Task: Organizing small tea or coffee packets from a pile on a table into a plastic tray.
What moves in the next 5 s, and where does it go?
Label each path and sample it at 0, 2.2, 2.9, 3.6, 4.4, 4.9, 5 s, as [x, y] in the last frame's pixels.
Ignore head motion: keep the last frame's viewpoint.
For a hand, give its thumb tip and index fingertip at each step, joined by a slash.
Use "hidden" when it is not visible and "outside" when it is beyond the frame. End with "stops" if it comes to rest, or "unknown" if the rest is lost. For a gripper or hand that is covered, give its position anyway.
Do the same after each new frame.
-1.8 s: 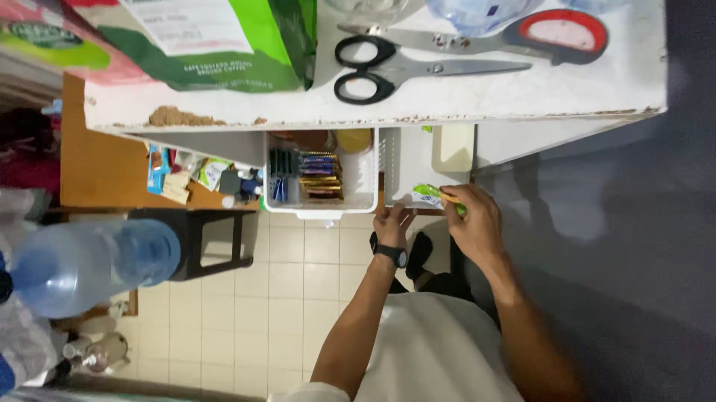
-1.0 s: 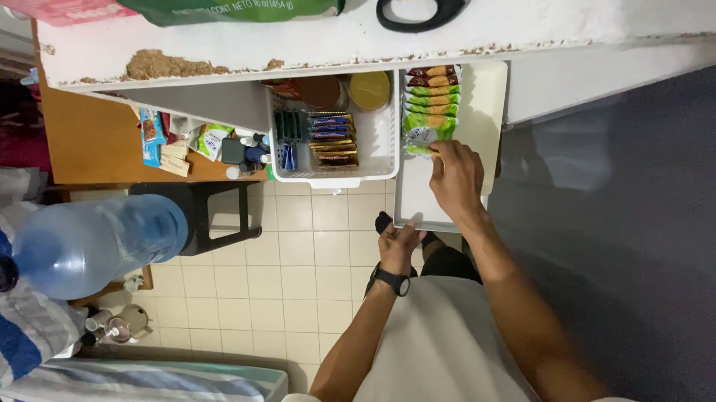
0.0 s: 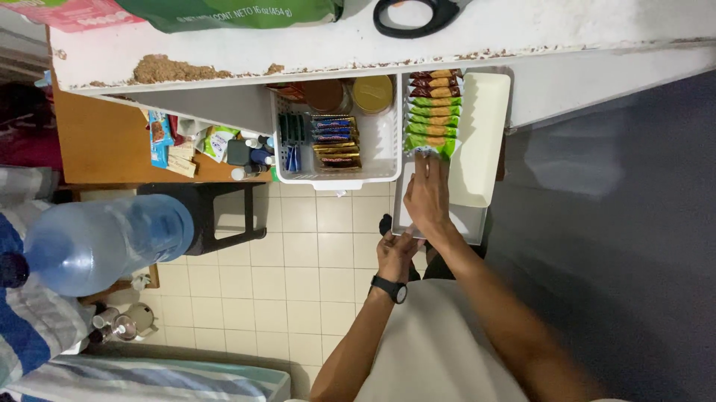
green and white snack packet: [430, 148] [436, 85] [436, 85] hidden hidden hidden hidden
green and white snack packet: [220, 143] [220, 143] [220, 143] [220, 143] [217, 147] [158, 109] [140, 139]
grey wiping cloth: [194, 128] [194, 128] [194, 128] [194, 128] [194, 128] [151, 119] [127, 119]
shallow grey-white plastic tray: [441, 173] [453, 150] [461, 98] [461, 98] hidden hidden hidden
left hand: [412, 231]/[407, 231] [427, 195]/[427, 198] [425, 182]/[416, 191] [232, 268]/[234, 260] [213, 155]/[212, 146] [153, 149]/[149, 140] [123, 142]/[125, 129]
right hand: [417, 175]/[416, 155] [438, 188]/[431, 173] [404, 225]/[396, 216] [218, 268]/[211, 263] [213, 144]/[218, 121] [151, 125]/[155, 112] [133, 145]/[134, 128]

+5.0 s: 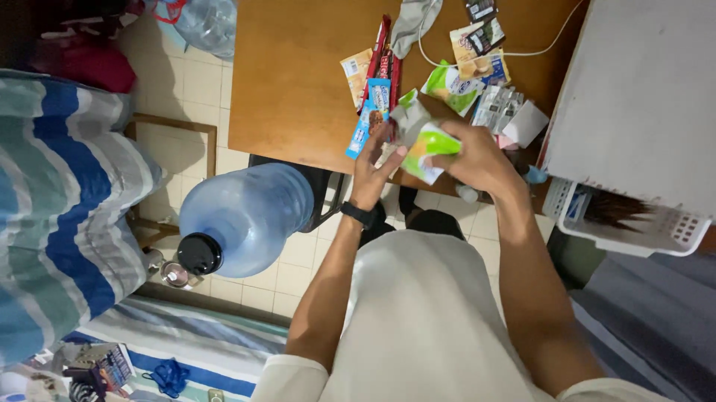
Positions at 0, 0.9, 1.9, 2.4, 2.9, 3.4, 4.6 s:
green and white snack packet: [431, 152] [348, 131] [357, 140] [363, 145] [363, 153] [373, 160] [356, 138]
grey wiping cloth: [409, 121] [412, 169] [350, 190] [384, 172] [382, 150] [380, 122] [386, 164]
left hand: [406, 150]/[390, 127] [343, 139]/[331, 138] [338, 160]/[360, 163] [343, 154]/[366, 151] [339, 146]/[363, 144] [352, 147]/[375, 146] [328, 132]/[325, 109]
right hand: [432, 161]/[438, 141] [412, 185]/[418, 189] [331, 220]/[332, 208] [365, 206]/[361, 209] [388, 183]/[372, 151] [387, 162]/[377, 136] [372, 180]/[383, 175]

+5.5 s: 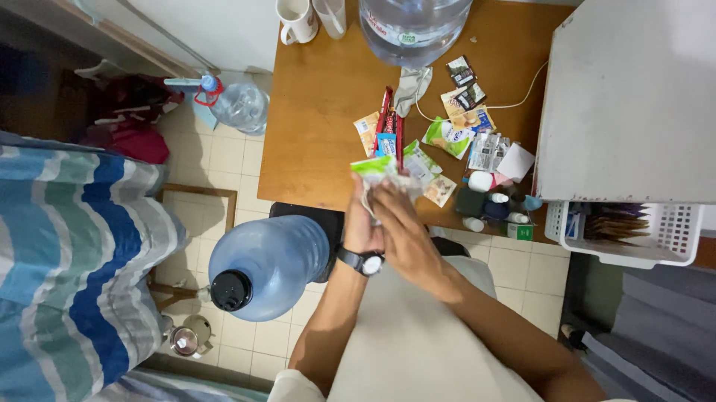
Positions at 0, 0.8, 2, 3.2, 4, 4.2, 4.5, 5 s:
green and white snack packet: [375, 171] [375, 183] [362, 189] [358, 180] [371, 189] [377, 187] [380, 182] [369, 184]
grey wiping cloth: [394, 190] [390, 206] [395, 199] [365, 185] [402, 186] [419, 172] [417, 176] [424, 173]
left hand: [370, 179]/[381, 169] [371, 178]/[368, 162] [357, 177]/[364, 169] [351, 184]/[371, 182] [356, 177]/[369, 173] [359, 174]/[373, 165] [364, 173]/[376, 167] [353, 176]/[364, 170]
right hand: [385, 222]/[369, 203] [391, 221]/[382, 209] [407, 207]/[387, 188] [366, 203]/[349, 182] [417, 174]/[415, 152] [418, 187]/[419, 171] [405, 190]/[405, 174] [435, 183]/[431, 176]

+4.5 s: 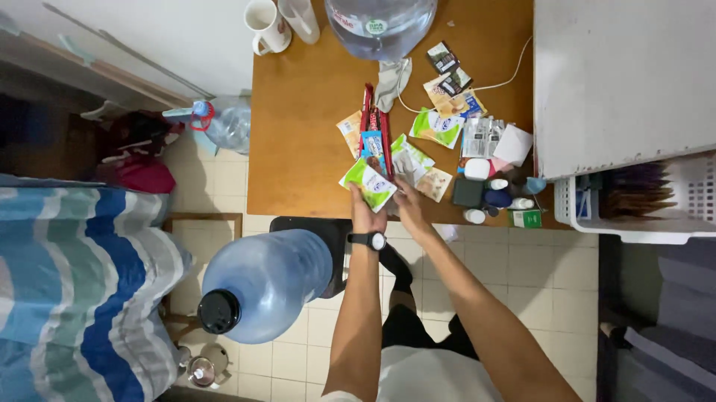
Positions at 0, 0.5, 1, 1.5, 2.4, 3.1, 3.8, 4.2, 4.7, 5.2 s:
green and white snack packet: [368, 184] [348, 176] [470, 207] outside outside outside outside outside outside outside
grey wiping cloth: [407, 173] [414, 170] [436, 185] stops
left hand: [350, 176]/[364, 169] [338, 180]/[350, 173] [401, 207]/[413, 198] outside outside outside/[713, 265] outside stops
right hand: [396, 189]/[395, 173] [426, 178]/[421, 171] [469, 215]/[465, 216] outside outside outside outside outside outside outside

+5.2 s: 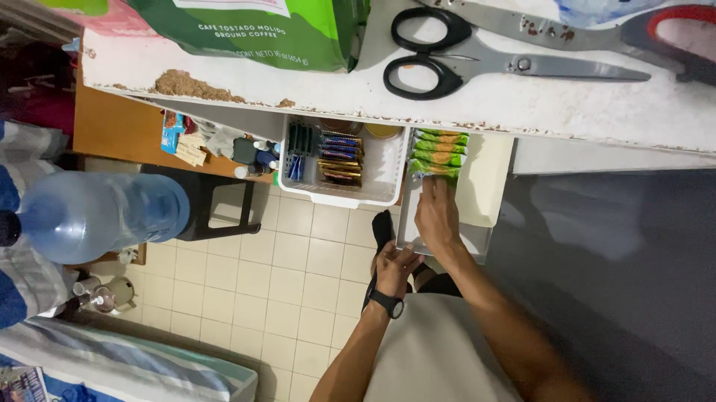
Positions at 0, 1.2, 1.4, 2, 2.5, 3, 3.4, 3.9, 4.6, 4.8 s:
green and white snack packet: [434, 171] [436, 144] [436, 144] [436, 144] hidden hidden hidden hidden hidden hidden
green and white snack packet: [203, 108] [203, 108] [203, 108] [203, 108] [203, 108] [203, 108] [203, 108] [162, 81] [95, 127] [113, 127]
grey wiping cloth: [222, 142] [222, 142] [222, 142] [222, 142] [222, 142] [222, 142] [211, 133] [187, 117] [190, 112] [87, 109]
shallow grey-white plastic tray: [447, 197] [452, 191] [455, 176] [450, 144] stops
left hand: [412, 244]/[407, 240] [418, 235]/[413, 233] [422, 212]/[416, 212] [398, 227]/[397, 225] [218, 274]/[221, 267] [184, 164]/[189, 155] [191, 118]/[204, 122] [155, 101]/[175, 106] [84, 107]/[113, 108] [112, 123]/[133, 125]
right hand: [424, 193]/[424, 179] [424, 199]/[422, 187] [431, 210]/[427, 198] [358, 259]/[353, 244] [214, 266]/[208, 265] [210, 134]/[211, 125] [215, 118]/[220, 105] [180, 101]/[171, 95] [183, 119]/[181, 114] [70, 134]/[67, 131]

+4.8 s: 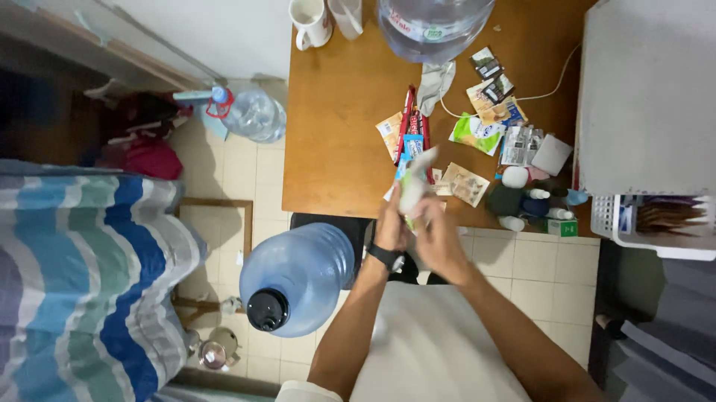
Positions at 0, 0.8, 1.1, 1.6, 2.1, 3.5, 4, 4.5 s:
green and white snack packet: [401, 195] [433, 243] [446, 216] [440, 206] hidden [451, 198] [455, 227] [456, 228]
grey wiping cloth: [415, 182] [426, 198] [452, 207] [473, 254] [476, 201] [449, 220] [478, 210] [485, 212]
left hand: [400, 191]/[405, 189] [411, 179]/[421, 178] [429, 187]/[465, 193] [420, 187]/[448, 177] [449, 191]/[476, 189] [449, 198]/[465, 191] [436, 199]/[455, 192] [432, 195]/[453, 186]
right hand: [418, 212]/[419, 210] [440, 211]/[429, 200] [465, 250]/[449, 242] [497, 255]/[475, 244] [476, 234]/[464, 215] [466, 239]/[451, 215] [490, 216]/[473, 195] [490, 223]/[483, 197]

